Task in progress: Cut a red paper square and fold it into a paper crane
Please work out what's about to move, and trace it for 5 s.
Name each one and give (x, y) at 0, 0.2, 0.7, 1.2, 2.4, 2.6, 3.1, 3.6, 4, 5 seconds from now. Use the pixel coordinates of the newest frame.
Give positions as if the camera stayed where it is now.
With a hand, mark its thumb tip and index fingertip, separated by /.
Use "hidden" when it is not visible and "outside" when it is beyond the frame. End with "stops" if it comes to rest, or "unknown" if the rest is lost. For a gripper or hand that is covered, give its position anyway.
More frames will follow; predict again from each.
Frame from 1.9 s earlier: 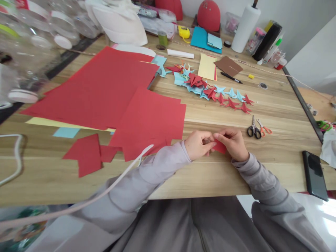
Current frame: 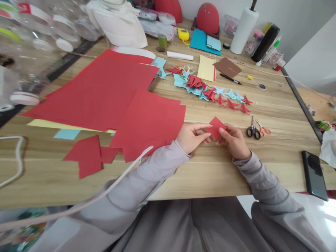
small red paper square: (216, 128) (216, 128) (214, 129) (210, 125) (214, 122) (214, 121) (211, 123) (211, 124) (211, 124) (214, 125)
left hand: (213, 135)/(214, 127) (214, 136)/(214, 127) (211, 124)/(210, 128) (210, 124)/(203, 126) (209, 128)/(203, 115) (213, 132)/(214, 126) (211, 132)/(210, 127) (211, 132)/(211, 128) (212, 132)/(210, 129) (217, 137)/(212, 138)
right hand: (218, 130)/(216, 130) (222, 127)/(216, 129) (222, 127)/(216, 131) (216, 136)/(215, 127) (218, 130)/(223, 123) (218, 130)/(222, 122) (215, 132)/(216, 134) (216, 131)/(216, 133) stops

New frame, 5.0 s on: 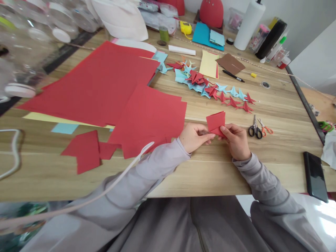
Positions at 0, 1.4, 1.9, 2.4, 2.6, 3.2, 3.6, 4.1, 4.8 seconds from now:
small red paper square: (216, 123) (210, 126) (210, 126) (210, 125) (211, 125) (204, 116) (201, 116) (209, 110) (210, 112)
left hand: (219, 136)/(214, 137) (218, 134)/(212, 142) (213, 132)/(210, 141) (213, 130)/(211, 140) (214, 129)/(212, 139) (209, 120)/(207, 130) (209, 119)/(205, 128) (212, 115)/(204, 124) (207, 108)/(199, 121)
right hand: (220, 127)/(220, 130) (217, 131)/(216, 134) (215, 132)/(214, 135) (214, 133)/(214, 137) (213, 132)/(220, 138) (227, 119)/(230, 130) (210, 121)/(212, 128) (210, 120)/(212, 129) (207, 119)/(204, 126)

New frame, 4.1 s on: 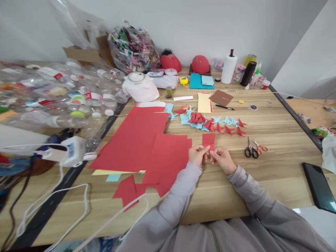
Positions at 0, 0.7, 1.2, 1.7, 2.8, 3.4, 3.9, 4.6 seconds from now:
left hand: (212, 146)/(207, 153) (206, 141)/(203, 152) (211, 144)/(206, 154) (211, 143)/(207, 153) (205, 141)/(203, 152) (205, 141)/(205, 150) (203, 141)/(205, 150) (207, 144)/(207, 141)
right hand: (211, 151)/(214, 157) (208, 150)/(208, 155) (209, 151)/(209, 155) (209, 151)/(208, 155) (207, 152)/(210, 160) stops

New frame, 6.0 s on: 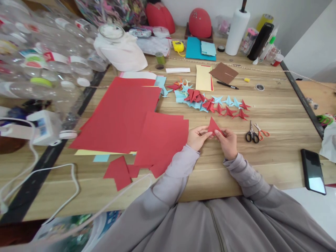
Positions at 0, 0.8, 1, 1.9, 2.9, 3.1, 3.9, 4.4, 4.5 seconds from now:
left hand: (214, 133)/(211, 127) (216, 135)/(212, 132) (215, 133)/(213, 135) (214, 132)/(212, 136) (215, 137)/(209, 144) (214, 136)/(210, 143) (214, 133)/(211, 140) stops
right hand: (215, 130)/(216, 132) (218, 129)/(217, 131) (217, 129)/(217, 131) (217, 129)/(217, 131) (210, 136)/(212, 139) (211, 136)/(213, 139) (220, 128)/(215, 136) (217, 130)/(215, 136) (215, 131)/(215, 136)

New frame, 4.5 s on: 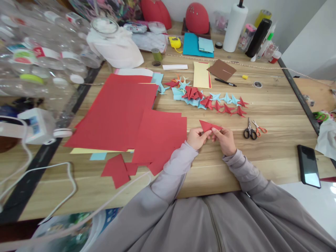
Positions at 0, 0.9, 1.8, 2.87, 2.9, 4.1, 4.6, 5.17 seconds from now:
small red paper square: (209, 127) (214, 125) (213, 127) (215, 129) (214, 129) (216, 131) (214, 130) (209, 128)
left hand: (213, 130)/(209, 137) (213, 129)/(206, 134) (211, 127)/(205, 128) (209, 125)/(207, 128) (209, 125)/(207, 128) (211, 128)/(208, 127) (209, 127)/(206, 126) (205, 124)/(199, 123)
right hand: (213, 128)/(213, 133) (207, 133)/(207, 137) (206, 133)/(207, 138) (206, 134)/(208, 138) (206, 134)/(207, 138) (206, 134)/(208, 139) (205, 133)/(208, 140) (202, 135)/(208, 143)

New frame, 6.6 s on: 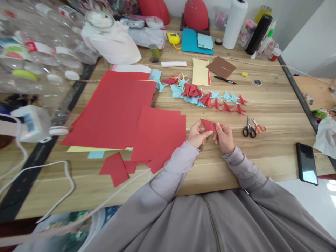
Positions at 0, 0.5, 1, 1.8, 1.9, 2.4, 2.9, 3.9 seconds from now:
right hand: (216, 122)/(214, 136) (217, 122)/(218, 127) (220, 123)/(220, 128) (213, 125)/(214, 135) (213, 125)/(214, 135) (215, 124)/(215, 135) (216, 124)/(217, 131) (215, 125)/(215, 134)

